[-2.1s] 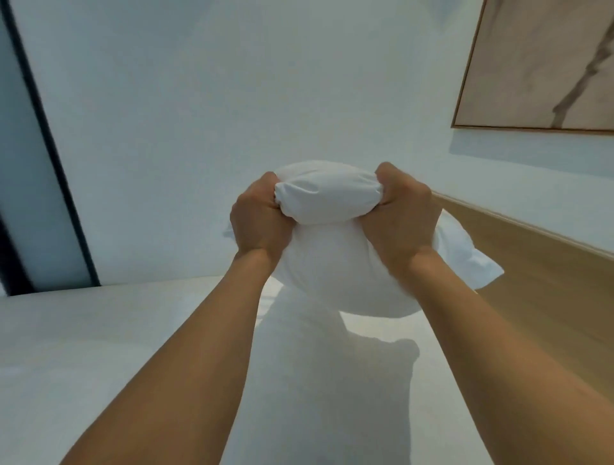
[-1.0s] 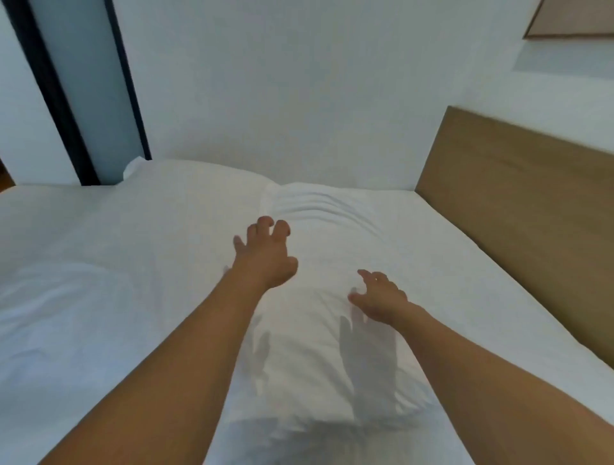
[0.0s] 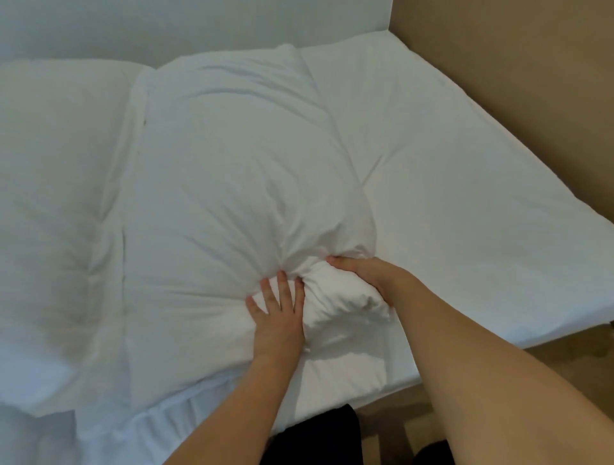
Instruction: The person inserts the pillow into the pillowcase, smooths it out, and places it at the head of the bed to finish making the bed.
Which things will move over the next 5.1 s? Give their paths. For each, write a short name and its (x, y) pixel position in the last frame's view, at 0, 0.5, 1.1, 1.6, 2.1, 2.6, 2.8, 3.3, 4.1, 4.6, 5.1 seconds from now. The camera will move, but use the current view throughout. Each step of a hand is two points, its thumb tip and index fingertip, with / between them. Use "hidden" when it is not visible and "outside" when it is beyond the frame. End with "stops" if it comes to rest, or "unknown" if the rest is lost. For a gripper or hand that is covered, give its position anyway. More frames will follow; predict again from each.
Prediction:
white pillow: (58, 230) (58, 230) (58, 230) (58, 230) (58, 230) (58, 230) (58, 230) (58, 230) (58, 230) (58, 230) (96, 232)
folded white duvet: (245, 221) (257, 205) (469, 175) (461, 205) (389, 153) (406, 76) (387, 136) (416, 158) (444, 174) stops
left hand: (303, 323)/(288, 276) (305, 317)/(298, 254) (604, 259)/(613, 229) (389, 127)/(374, 134) (329, 114)/(318, 131) outside (342, 92)/(315, 87) (369, 125)/(347, 117) (481, 278)/(470, 233) (319, 230)/(310, 182) (36, 238)/outside
right hand: (328, 249)/(349, 265) (341, 243)/(354, 249) outside (502, 139)/(509, 119) (408, 96)/(445, 96) (463, 1)/(470, 14) (403, 83)/(414, 67) (444, 128)/(454, 108) (570, 231)/(588, 202) (412, 209)/(427, 176) (107, 283)/(127, 292)

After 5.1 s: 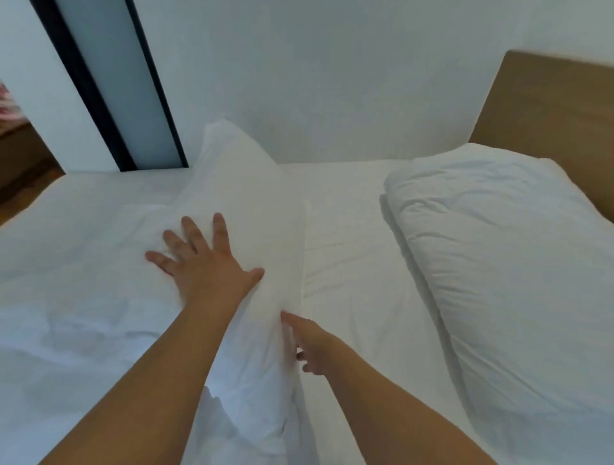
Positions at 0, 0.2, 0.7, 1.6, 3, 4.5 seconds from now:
white pillow: (235, 268) (226, 276) (350, 243) (589, 286) (576, 171) (576, 171)
white pillow: (82, 297) (82, 297) (82, 297) hidden (102, 318) (308, 348)
left hand: (262, 267)/(212, 215) (250, 271)/(211, 258) (372, 167)/(360, 182) outside/(558, 274) (195, 333)/(190, 330) (255, 270)/(256, 280)
right hand: (286, 315)/(285, 326) (285, 307)/(263, 329) (462, 215)/(445, 218) outside (289, 332)/(298, 319) (346, 258)/(358, 271)

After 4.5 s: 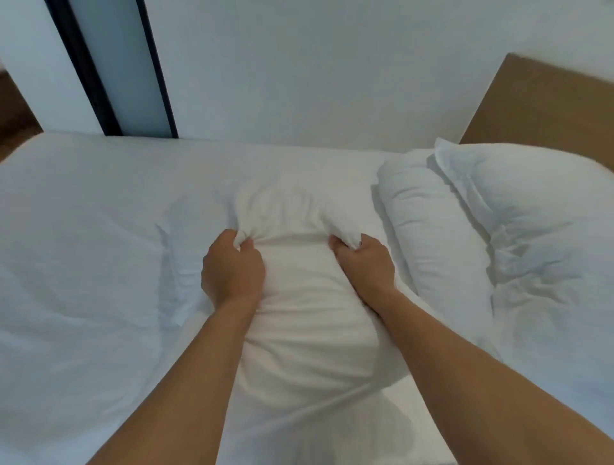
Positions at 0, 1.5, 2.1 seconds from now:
white pillow: (293, 307) outside outside
left hand: (243, 239)/(243, 248) outside/(596, 202) (613, 196)/(563, 196)
right hand: (334, 234)/(344, 249) outside outside

